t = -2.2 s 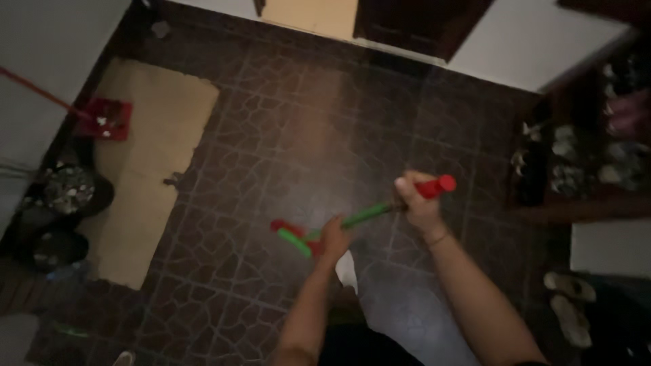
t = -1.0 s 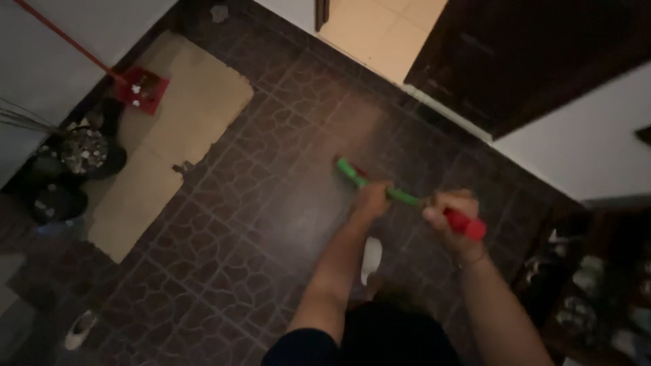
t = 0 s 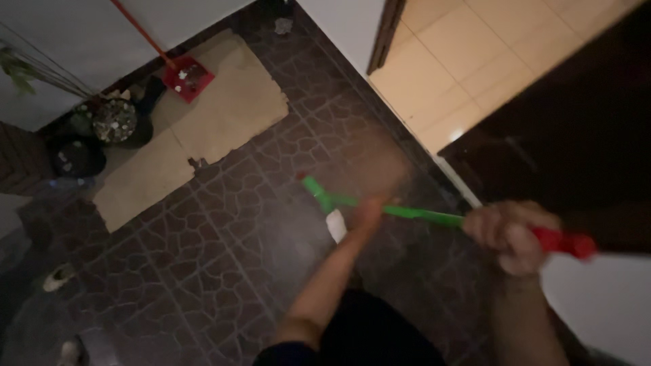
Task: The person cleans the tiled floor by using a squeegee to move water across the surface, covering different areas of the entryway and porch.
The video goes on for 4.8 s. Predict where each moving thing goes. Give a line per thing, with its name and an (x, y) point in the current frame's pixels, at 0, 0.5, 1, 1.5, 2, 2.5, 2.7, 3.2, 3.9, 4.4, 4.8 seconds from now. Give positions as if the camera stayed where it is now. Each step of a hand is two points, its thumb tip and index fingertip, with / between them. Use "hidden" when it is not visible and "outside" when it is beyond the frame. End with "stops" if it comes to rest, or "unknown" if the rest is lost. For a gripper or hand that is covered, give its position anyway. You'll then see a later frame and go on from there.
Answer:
green and red broom: (395, 210) (429, 152) (327, 169) (356, 78) (365, 71) (275, 128) (243, 160) (266, 61) (263, 33) (172, 104) (134, 120)
left hand: (394, 205)/(391, 207) (431, 165)/(427, 163) (323, 180)/(323, 178) (356, 110)/(353, 107) (364, 74)/(360, 72) (285, 151)/(285, 156) (252, 176)/(253, 176) (288, 83)/(287, 87) (285, 61)/(281, 58) (192, 131)/(185, 126) (163, 147)/(155, 138)
right hand: (517, 228)/(511, 248) (497, 107)/(503, 128) (381, 129)/(388, 140) outside (325, 33)/(348, 33) (274, 74)/(280, 79) (269, 116)/(274, 122) outside outside (176, 51)/(189, 59) (135, 66)/(141, 65)

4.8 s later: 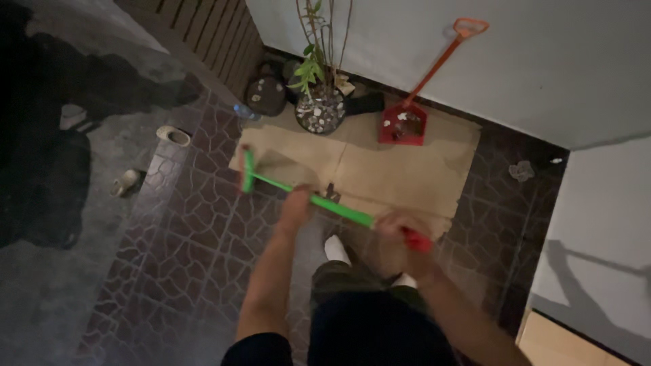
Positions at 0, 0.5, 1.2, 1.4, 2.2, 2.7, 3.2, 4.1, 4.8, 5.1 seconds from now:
green and red broom: (323, 202) (468, 230) (327, 198) (272, 194) (212, 150) (236, 182) (125, 188) (54, 266) (67, 301) (69, 324)
left hand: (317, 205)/(318, 192) (461, 224)/(464, 216) (332, 202)/(331, 192) (283, 197)/(283, 188) (260, 165)/(251, 158) (277, 188)/(271, 178) (174, 192)/(166, 185) (133, 263)/(135, 268) (114, 282)/(115, 290) (115, 297)/(128, 300)
right hand: (384, 228)/(388, 229) (454, 213)/(459, 217) (351, 204)/(360, 207) (303, 211)/(313, 217) (101, 103)/(134, 114) (145, 170)/(165, 167) (53, 193)/(82, 190) outside outside/(4, 301) outside/(15, 325)

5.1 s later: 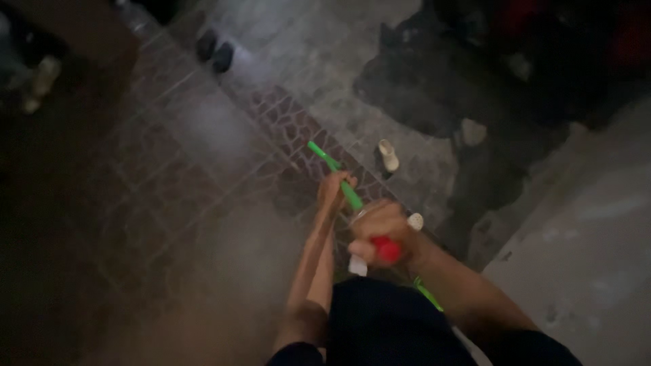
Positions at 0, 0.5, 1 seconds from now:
green and red broom: (349, 192) (248, 271) (293, 219)
left hand: (356, 181)/(348, 188) (247, 268)/(253, 271) (309, 211)/(307, 209)
right hand: (354, 245)/(376, 249) (292, 254)/(303, 273) (290, 216)/(309, 233)

